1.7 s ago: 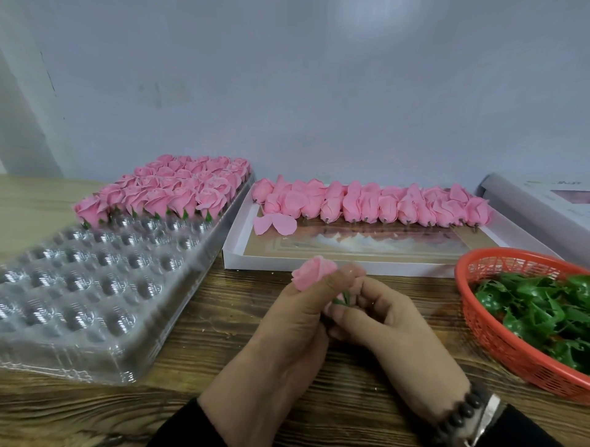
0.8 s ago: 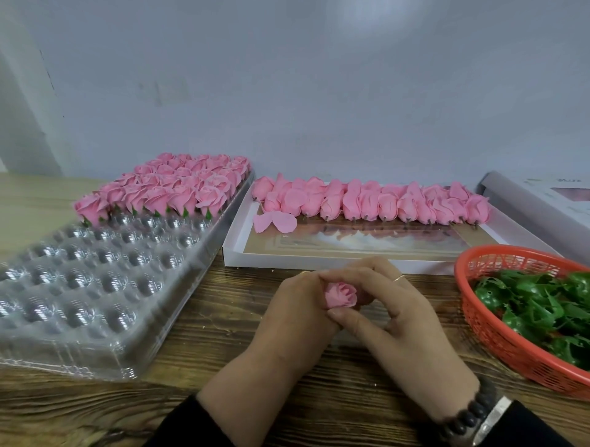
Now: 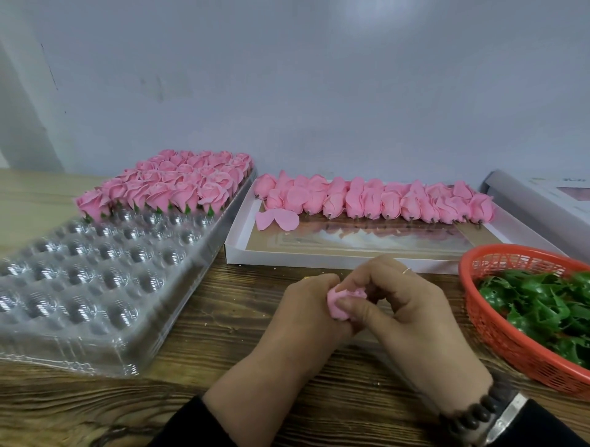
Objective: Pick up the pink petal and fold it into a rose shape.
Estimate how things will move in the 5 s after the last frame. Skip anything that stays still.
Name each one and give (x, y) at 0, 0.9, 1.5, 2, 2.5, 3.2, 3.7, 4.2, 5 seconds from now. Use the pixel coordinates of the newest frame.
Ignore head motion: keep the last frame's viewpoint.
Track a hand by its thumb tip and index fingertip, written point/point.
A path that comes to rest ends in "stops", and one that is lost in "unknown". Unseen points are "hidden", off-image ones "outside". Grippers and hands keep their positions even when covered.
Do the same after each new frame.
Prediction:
pink rose with green base: (345, 302) (346, 292) (348, 286) (353, 290) (360, 294) (358, 307) (351, 288) hidden hidden
left hand: (368, 313)/(362, 298) (368, 285)/(385, 281) (377, 295)/(366, 302) (362, 284)/(374, 279) (387, 305)/(389, 315) (378, 317)/(389, 316) (373, 301)/(374, 309) (384, 292)/(392, 281) (379, 298)/(392, 295)
right hand: (327, 300)/(334, 304) (345, 270)/(317, 274) (331, 325)/(324, 251) (343, 266)/(317, 268) (325, 307)/(317, 250) (339, 269)/(314, 279) (334, 320)/(327, 249) (339, 275)/(311, 272) (346, 272)/(315, 274)

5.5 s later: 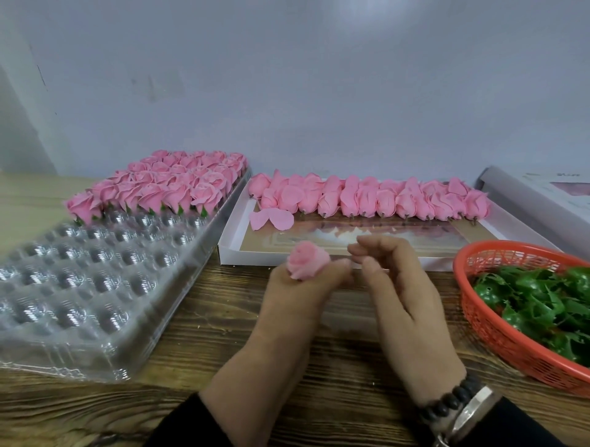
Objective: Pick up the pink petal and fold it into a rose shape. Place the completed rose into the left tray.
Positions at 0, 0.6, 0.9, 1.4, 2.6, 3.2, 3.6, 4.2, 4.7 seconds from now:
pink rose with green base: (307, 261) (303, 266) (339, 285) hidden (298, 267) (315, 272) (328, 266) (330, 268) (315, 254)
left hand: (366, 280)/(358, 278) (354, 265)/(363, 264) (365, 282)/(365, 295) (374, 296)/(387, 297) (347, 254)/(342, 258) (376, 264)/(369, 272) (375, 278)/(343, 256) (356, 278)/(342, 240) (335, 264)/(328, 251)
right hand: (357, 261)/(348, 246) (319, 311)/(327, 304) (364, 265)/(348, 244) (342, 278)/(311, 271) (318, 307)/(329, 278) (316, 304)/(329, 271) (324, 303)/(345, 278) (328, 303)/(345, 277) (318, 289)/(333, 254)

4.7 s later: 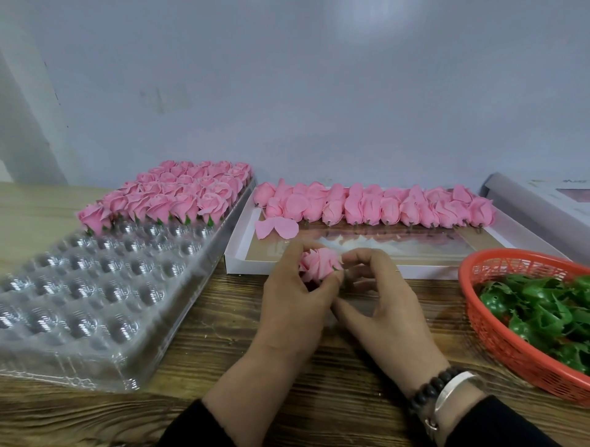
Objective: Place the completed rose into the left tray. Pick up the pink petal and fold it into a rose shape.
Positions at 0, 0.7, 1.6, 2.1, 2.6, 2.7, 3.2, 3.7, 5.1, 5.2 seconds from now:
pink rose with green base: (320, 265) (99, 192) (123, 217) (128, 215) (120, 218) stops
pink rosebud with loose outer petals: (276, 223) (276, 223) (276, 223) (276, 223) (276, 223) (276, 223) (281, 228) (309, 205) (377, 255) (372, 255)
left hand: (340, 274)/(333, 260) (120, 201)/(107, 184) (132, 232)/(123, 226) (138, 226)/(116, 212) (260, 185)/(263, 188) (265, 197)/(267, 199) (275, 206)/(267, 198) (294, 190)/(297, 186) (377, 269)/(359, 287) (398, 277)/(402, 294)
right hand: (324, 298)/(338, 264) (337, 292)/(335, 271) (336, 296)/(328, 274) (336, 295)/(329, 275) (338, 296)/(330, 276) (338, 296)/(331, 276) (344, 292)/(340, 253) (343, 290)/(339, 276) (379, 261)/(385, 253) (372, 261)/(379, 254)

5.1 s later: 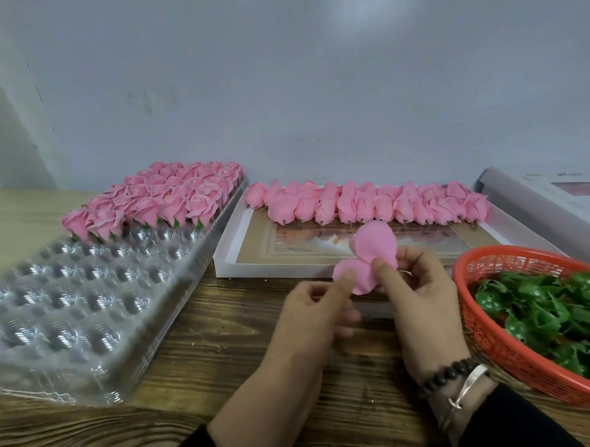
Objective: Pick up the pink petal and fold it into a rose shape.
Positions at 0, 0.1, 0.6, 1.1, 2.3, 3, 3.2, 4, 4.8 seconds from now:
pink rosebud with loose outer petals: (368, 255) (362, 256) (318, 277) (312, 286) (295, 285) (331, 292) (340, 289) (298, 277) (301, 271)
left hand: (367, 271)/(350, 289) (389, 278)/(394, 295) (345, 262)/(351, 272) (343, 277)/(353, 267) (323, 269)/(315, 254) (357, 295)/(329, 211) (362, 315)/(326, 224) (353, 266)/(349, 268) (349, 272)/(342, 280)
right hand: (370, 261)/(377, 253) (363, 262)/(371, 254) (323, 290)/(320, 283) (339, 288)/(312, 265) (306, 317)/(319, 330) (317, 299)/(311, 285) (341, 289)/(339, 280) (303, 315)/(315, 282) (325, 292)/(321, 285)

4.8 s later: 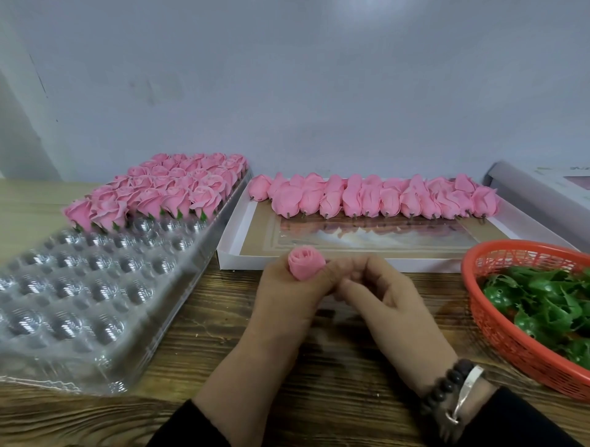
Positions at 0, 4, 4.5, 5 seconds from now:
pink rosebud with loose outer petals: (306, 264) (340, 281) (337, 283) (348, 295)
green plastic calyx: hidden hidden (301, 262) (297, 275)
right hand: (331, 285)/(327, 278) (341, 282)/(342, 270) (338, 285)/(343, 281) (348, 295)/(349, 292)

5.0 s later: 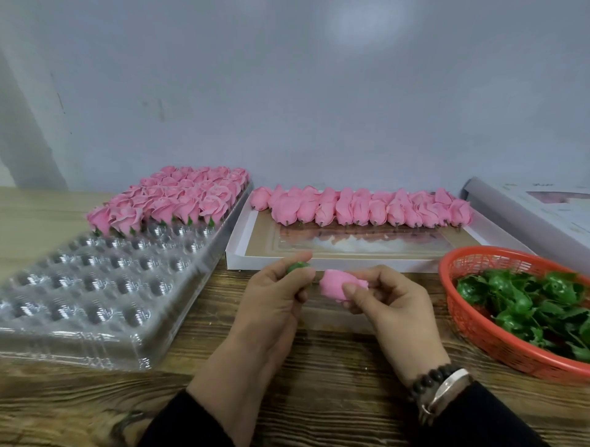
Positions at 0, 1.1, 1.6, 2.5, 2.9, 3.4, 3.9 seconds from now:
pink rosebud with loose outer petals: (341, 286) (342, 273) (349, 275) (326, 278) (292, 271) (303, 269) (290, 274)
green plastic calyx: (298, 270) (319, 274) (330, 273) (324, 284) (321, 289) (328, 288) (316, 290)
left hand: (315, 273)/(317, 255) (310, 263)/(336, 263) (344, 299)/(359, 266) (357, 281)/(358, 302) (331, 258)/(341, 250) (341, 254)/(356, 256) (317, 248)/(329, 268)
right hand: (341, 286)/(342, 282) (338, 281)/(337, 270) (341, 280)/(338, 270) (334, 280)/(328, 244) (311, 307)/(323, 278) (314, 303)/(324, 283) (303, 309)/(318, 275)

